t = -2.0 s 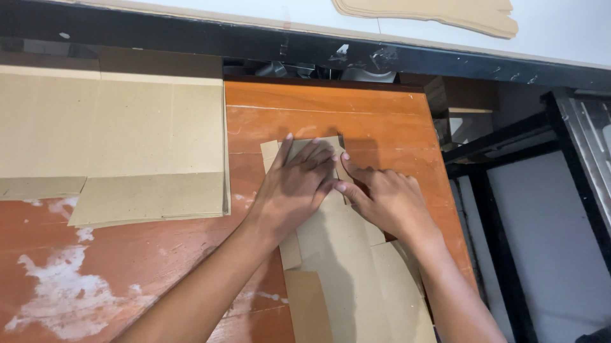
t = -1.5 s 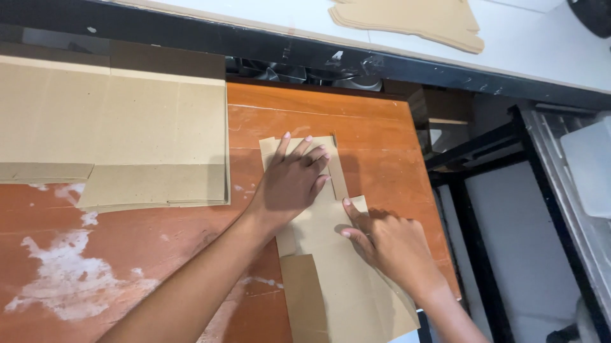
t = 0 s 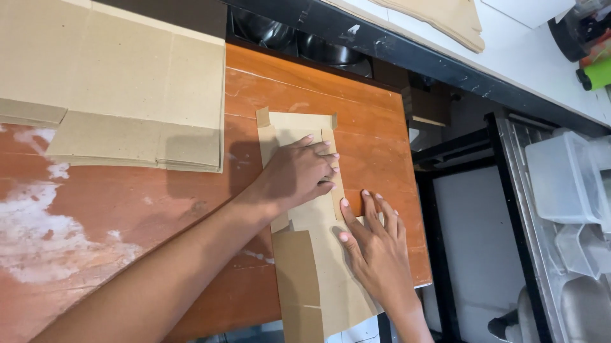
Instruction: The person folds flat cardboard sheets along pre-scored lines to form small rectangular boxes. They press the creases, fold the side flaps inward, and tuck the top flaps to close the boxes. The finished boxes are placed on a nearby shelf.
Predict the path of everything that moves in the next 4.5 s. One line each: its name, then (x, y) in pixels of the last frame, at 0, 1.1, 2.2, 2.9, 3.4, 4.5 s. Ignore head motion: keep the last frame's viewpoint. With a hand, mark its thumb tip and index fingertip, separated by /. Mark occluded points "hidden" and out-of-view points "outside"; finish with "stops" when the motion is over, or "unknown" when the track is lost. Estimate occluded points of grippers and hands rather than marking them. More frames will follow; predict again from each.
brown cardboard box blank: (313, 225) (316, 222) (324, 232) (363, 261) (328, 223) (328, 216)
left hand: (334, 184)/(327, 182) (346, 224)/(346, 196) (340, 225)/(346, 190) (325, 309)/(323, 261) (348, 342)/(352, 297) outside/(357, 288)
right hand: (341, 234)/(341, 207) (342, 282)/(339, 265) (365, 321)/(365, 284) (390, 324)/(416, 311) (376, 341)/(366, 309) outside/(369, 324)

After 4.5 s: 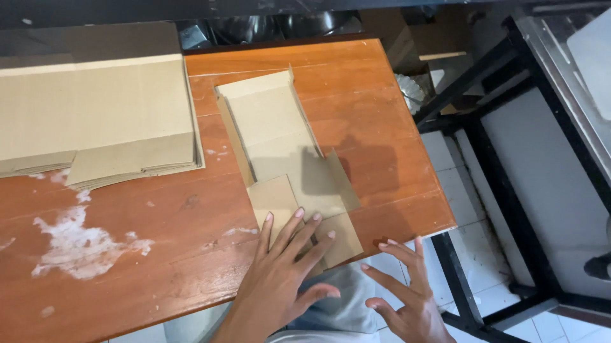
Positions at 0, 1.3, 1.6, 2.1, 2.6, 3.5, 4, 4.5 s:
brown cardboard box blank: (288, 174) (271, 156) (270, 152) (271, 146) (289, 194) (266, 182) (267, 178) (275, 179)
left hand: (342, 293)/(334, 235) (250, 216)/(218, 164) (234, 214)/(221, 152) (245, 192)/(207, 143) (230, 195)/(214, 179) (193, 185)/(214, 165) (227, 211)/(201, 166) (215, 196)/(208, 163)
right hand: (370, 302)/(362, 269) (315, 174)/(309, 139) (325, 165)/(313, 135) (320, 168)/(327, 119) (303, 159)/(294, 149) (319, 141)/(310, 120) (320, 149)/(311, 129) (346, 167)/(359, 174)

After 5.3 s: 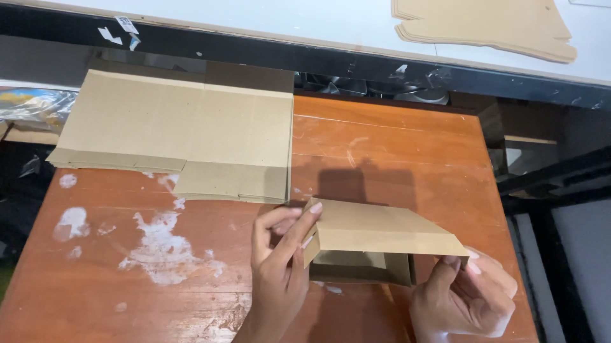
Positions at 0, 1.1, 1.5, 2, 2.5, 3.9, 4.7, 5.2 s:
brown cardboard box blank: (368, 240) (358, 239) (358, 236) (356, 244) (354, 243) (356, 257) (360, 260) (363, 256)
left hand: (299, 239)/(313, 207) (299, 244)/(299, 209) (310, 247)/(301, 218) (299, 247)/(312, 220) (316, 317)/(310, 227) (310, 270)/(325, 249) (286, 276)/(325, 252) (308, 277)/(331, 257)
right hand: (460, 247)/(469, 271) (426, 252)/(435, 224) (418, 243)/(427, 221) (415, 253)/(422, 238) (409, 247)/(414, 233) (399, 307)/(395, 301) (403, 308)/(402, 304) (406, 296)/(404, 296)

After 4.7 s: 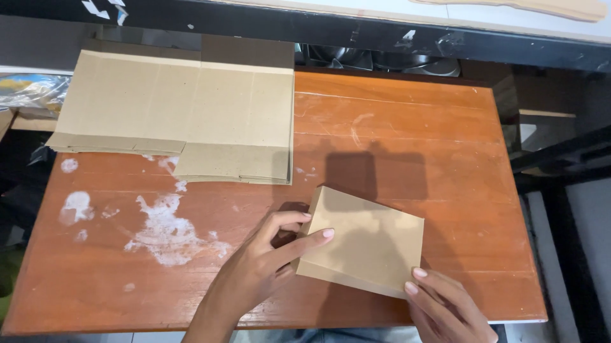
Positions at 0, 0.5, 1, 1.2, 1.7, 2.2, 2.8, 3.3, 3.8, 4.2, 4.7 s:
brown cardboard box blank: (365, 241) (367, 237) (365, 236) (364, 236) (364, 235) (366, 232) (285, 88) outside outside outside outside
left hand: (290, 258)/(329, 234) (312, 259)/(335, 239) (316, 267)/(333, 243) (319, 279)/(330, 257) (323, 284)/(346, 215) (329, 304)/(350, 226) (170, 285)/(171, 230) (155, 265)/(165, 243) (158, 258)/(169, 243) (163, 255)/(174, 242) (153, 261)/(167, 243)
right hand: (410, 288)/(409, 284) (412, 276)/(410, 276) (402, 285)/(415, 264) (403, 293)/(419, 194) (406, 294)/(401, 181) (392, 286)/(384, 213) (329, 145)/(315, 48) outside outside outside outside

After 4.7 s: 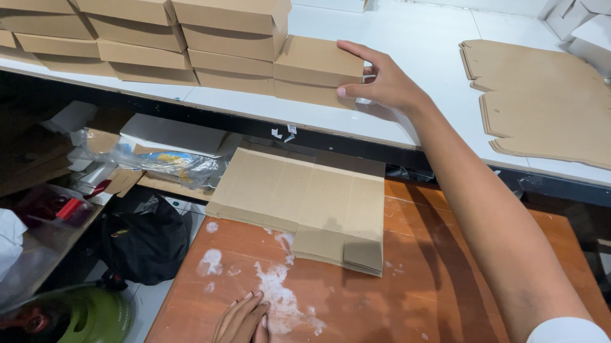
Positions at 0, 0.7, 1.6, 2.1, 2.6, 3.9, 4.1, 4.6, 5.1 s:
brown cardboard box blank: (304, 200) (304, 200) (311, 203) (330, 214) outside (471, 313) (470, 313) (471, 320) (479, 323)
left hand: (257, 321)/(271, 306) (264, 318)/(276, 305) (360, 273)/(380, 258) (384, 283)/(378, 283) outside outside outside outside outside
right hand: (339, 91)/(337, 43) (380, 296)/(372, 253) (420, 318)/(408, 278) (411, 319)/(425, 255) outside outside outside outside outside

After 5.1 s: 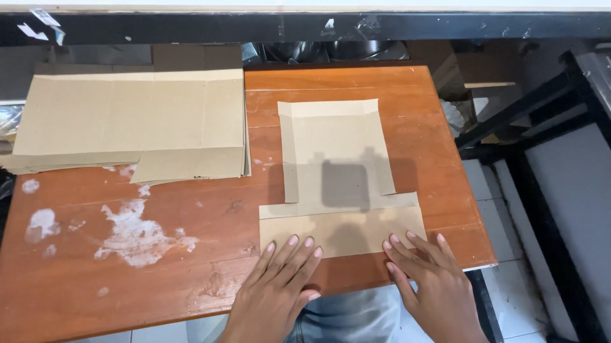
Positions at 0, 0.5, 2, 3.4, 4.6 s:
left hand: (319, 289)/(320, 250) (317, 279)/(319, 249) (297, 211)/(304, 199) (328, 239)/(333, 207) (302, 274)/(316, 246)
right hand: (391, 266)/(387, 246) (324, 254)/(336, 187) (407, 176)/(407, 155) (389, 267)/(389, 231) (378, 260)/(372, 230)

